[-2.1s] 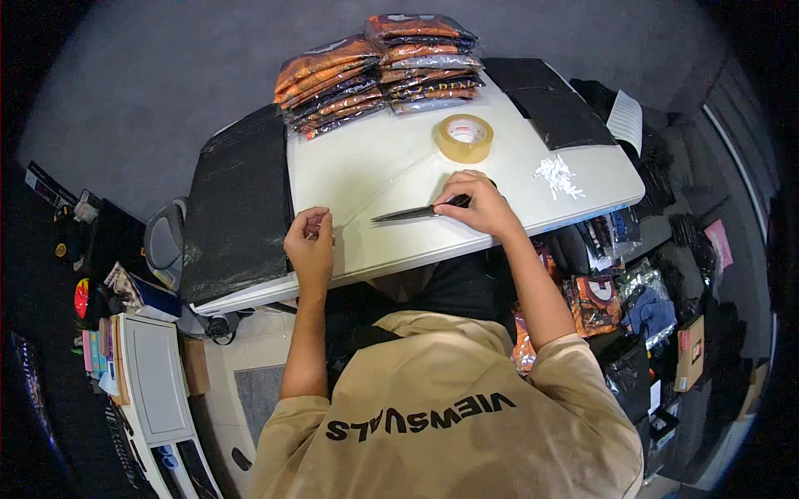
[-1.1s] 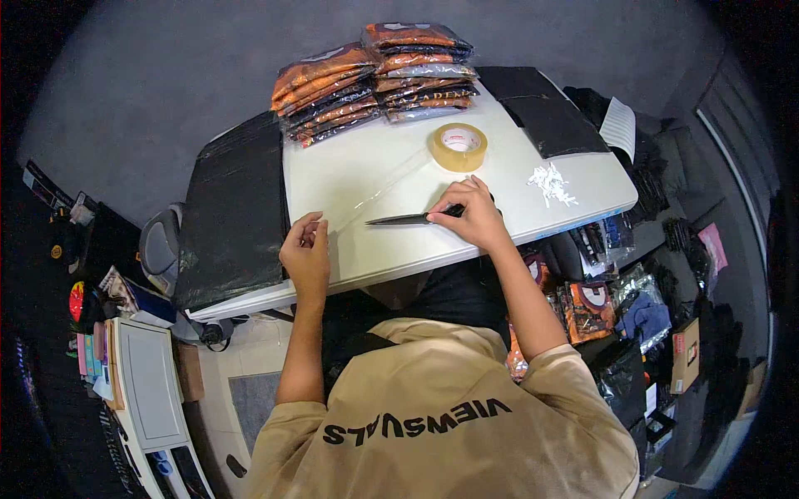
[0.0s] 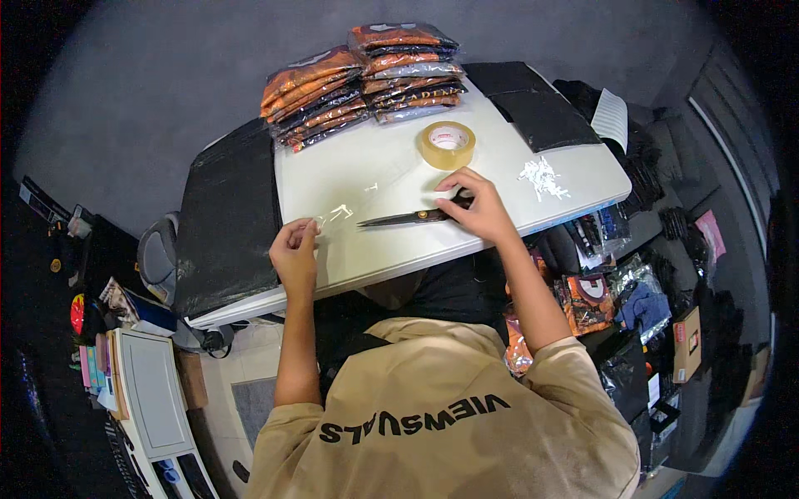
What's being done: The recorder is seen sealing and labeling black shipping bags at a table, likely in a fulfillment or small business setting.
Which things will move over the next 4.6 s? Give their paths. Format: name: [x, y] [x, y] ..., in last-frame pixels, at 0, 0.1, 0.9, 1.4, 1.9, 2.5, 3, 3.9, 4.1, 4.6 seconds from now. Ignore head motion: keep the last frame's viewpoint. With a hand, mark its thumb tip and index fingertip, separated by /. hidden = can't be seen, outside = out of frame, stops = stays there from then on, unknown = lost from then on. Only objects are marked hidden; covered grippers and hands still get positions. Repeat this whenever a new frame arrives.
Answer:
black scissors: [422, 216] [423, 216] [423, 214] [433, 212] [433, 212] [419, 214] [421, 217] [409, 271] [396, 269] [372, 254]
left hand: [314, 223]/[310, 218] [309, 224]/[307, 219] [318, 230]/[302, 215] [325, 229]/[298, 205] [324, 224]/[319, 223] [307, 220]/[307, 220] [308, 226]/[313, 226] [304, 229]/[316, 219] stops
right hand: [440, 204]/[442, 193] [459, 200]/[460, 189] [470, 215]/[465, 195] [332, 221]/[322, 202] [338, 213]/[331, 206] [467, 210]/[460, 197] [469, 218]/[457, 199] [434, 301]/[422, 305] [415, 296]/[401, 305] [389, 275]/[374, 291]

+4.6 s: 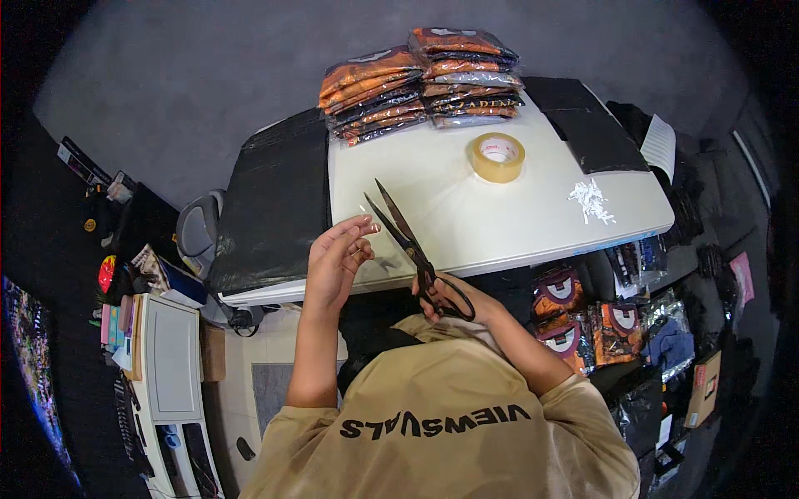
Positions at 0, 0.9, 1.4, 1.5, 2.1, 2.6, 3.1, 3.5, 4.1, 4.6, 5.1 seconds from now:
black scissors: [417, 256] [410, 260] [408, 259] [408, 259] [405, 261] [404, 262] [465, 225] [463, 247] [449, 245] stops
piece of clear tape: hidden hidden hidden hidden hidden [334, 212] [354, 185] [366, 171] [394, 172] [390, 172] [413, 146]
left hand: [353, 228]/[369, 218] [348, 235]/[363, 226] [348, 237]/[363, 228] [348, 237]/[363, 229] [351, 240]/[365, 232] [333, 236]/[334, 218] [378, 223]/[354, 195] [393, 209]/[366, 180] [407, 218]/[391, 180] [407, 221]/[390, 181] [421, 219]/[412, 156]
right hand: [431, 278]/[414, 293] [422, 282]/[407, 295] [417, 286]/[409, 298] [415, 286]/[410, 299] [413, 289]/[410, 299] [411, 291]/[409, 302] [484, 262]/[485, 252] [506, 254]/[497, 235] [474, 241]/[458, 216] [419, 225]/[425, 215] [438, 222]/[439, 218]

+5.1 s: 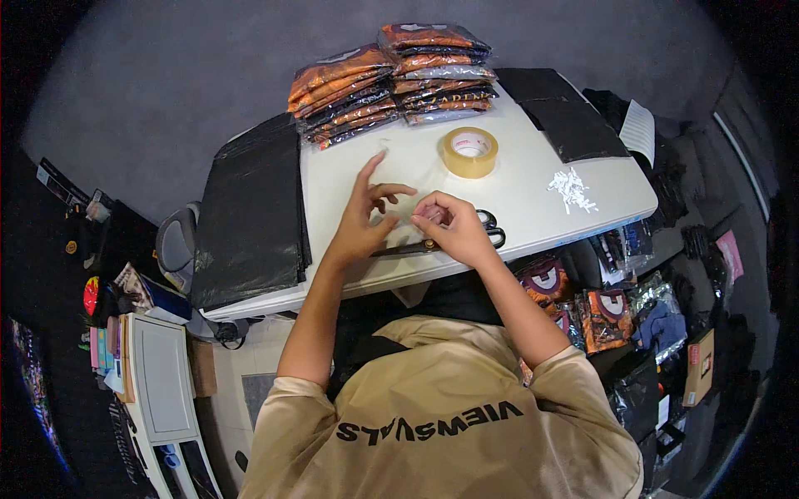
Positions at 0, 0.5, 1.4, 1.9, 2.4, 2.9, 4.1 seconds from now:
piece of clear tape: [383, 146] [436, 144] [430, 145] [435, 147] [388, 125] [429, 127] [411, 128]
left hand: [396, 220]/[383, 156] [413, 210]/[433, 150] [417, 202]/[430, 152] [415, 211]/[433, 152] [397, 213]/[388, 131] [437, 219]/[429, 137] [416, 215]/[409, 137]
right hand: [414, 222]/[415, 218] [434, 220]/[436, 213] [441, 233]/[449, 229] [455, 202]/[446, 199] [443, 215]/[433, 207] [442, 216]/[434, 207] [433, 212]/[441, 201]

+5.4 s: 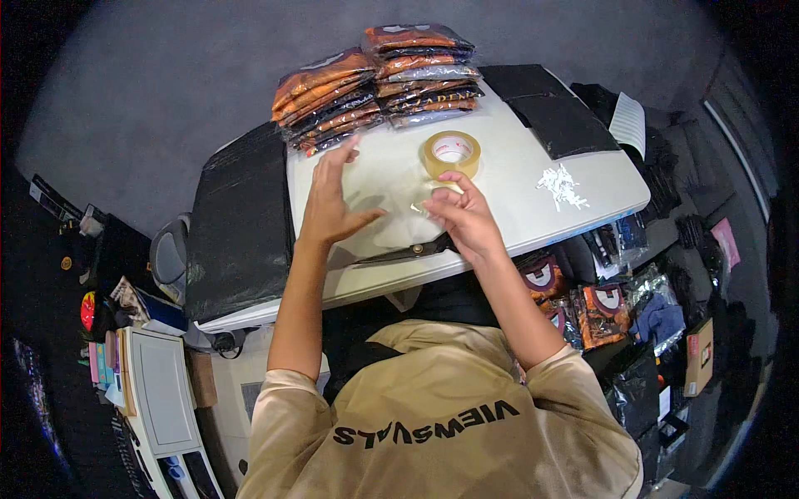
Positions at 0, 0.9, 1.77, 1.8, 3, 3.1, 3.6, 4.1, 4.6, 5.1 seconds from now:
piece of clear tape: [356, 135] [319, 188] [316, 176] [317, 174] [290, 180] [297, 183] [307, 182] [315, 180] [319, 176] [308, 179]
left hand: [388, 206]/[352, 135] [330, 222]/[323, 196] [350, 218]/[317, 185] [349, 217]/[316, 185] [343, 225]/[295, 189] [346, 226]/[301, 192] [339, 215]/[309, 192] [343, 214]/[314, 190] [343, 213]/[317, 182] [336, 213]/[311, 191]
right hand: [428, 206]/[439, 176] [358, 243]/[368, 210] [367, 208]/[367, 197] [367, 207]/[368, 197] [365, 208]/[372, 201] [365, 208]/[373, 201] [367, 203]/[372, 195] [373, 196]/[385, 178] [359, 206]/[358, 200] [359, 201]/[365, 193]

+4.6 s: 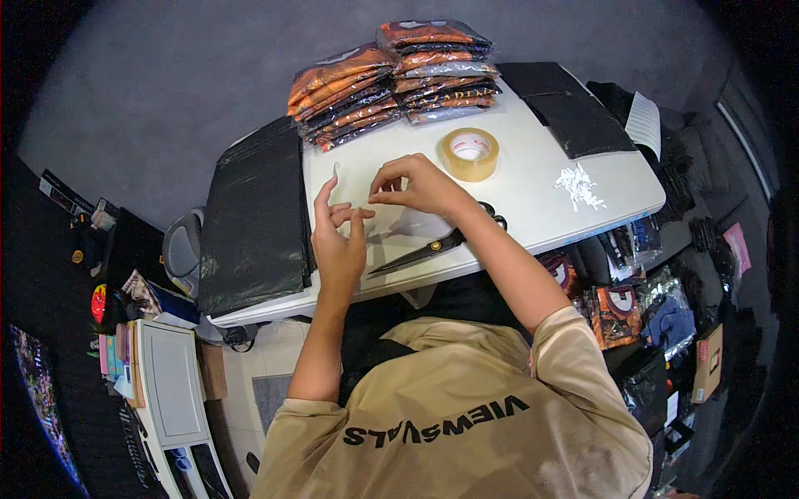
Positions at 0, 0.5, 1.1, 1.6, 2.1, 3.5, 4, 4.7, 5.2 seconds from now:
black scissors: [436, 246] [436, 246] [436, 246] [434, 247] [456, 248] [406, 266] stops
piece of clear tape: [336, 172] [324, 175] [346, 176] [324, 185] [334, 180] [316, 196] [317, 197] stops
left hand: [359, 210]/[334, 178] [353, 209]/[327, 187] [375, 210]/[345, 183] [355, 214]/[327, 191] [363, 217]/[334, 189] [343, 234]/[317, 202] [343, 236]/[318, 202] [344, 238]/[319, 207] [345, 241]/[319, 210]
right hand: [377, 203]/[375, 196] [376, 198]/[382, 190] [387, 170]/[396, 154] [486, 231]/[471, 214] [502, 233]/[485, 220] [418, 290]/[405, 305] stops

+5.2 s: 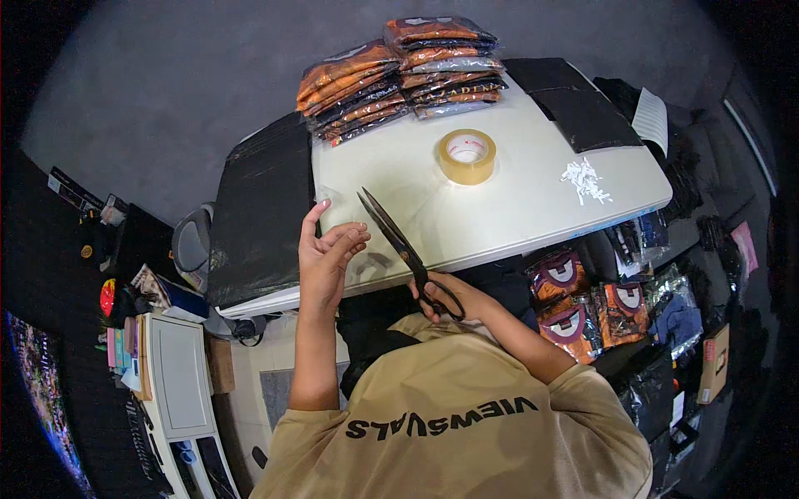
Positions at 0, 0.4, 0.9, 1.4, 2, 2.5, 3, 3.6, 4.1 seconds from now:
black scissors: [408, 256] [408, 256] [408, 256] [405, 255] [398, 267] [423, 266] [408, 258] stops
roll of clear tape: [466, 156] [466, 156] [466, 156] [466, 156] [464, 156] [449, 166] stops
piece of clear tape: [327, 196] [328, 198] [329, 201] [305, 198] [324, 183] [291, 182] [288, 189] stops
piece of clear tape: hidden hidden [348, 220] [340, 196] [358, 180] [333, 179] [330, 188] stops
left hand: [353, 232]/[328, 203] [353, 233]/[330, 205] [352, 234]/[333, 206] [320, 225]/[310, 202] [333, 215]/[330, 187] [307, 221]/[296, 185] [311, 232]/[292, 192] stops
right hand: [420, 283]/[415, 298] [420, 282]/[417, 298] [417, 284]/[417, 299] [415, 283]/[416, 299] [414, 293]/[413, 309] [434, 290]/[428, 310] [418, 277]/[410, 297] stops

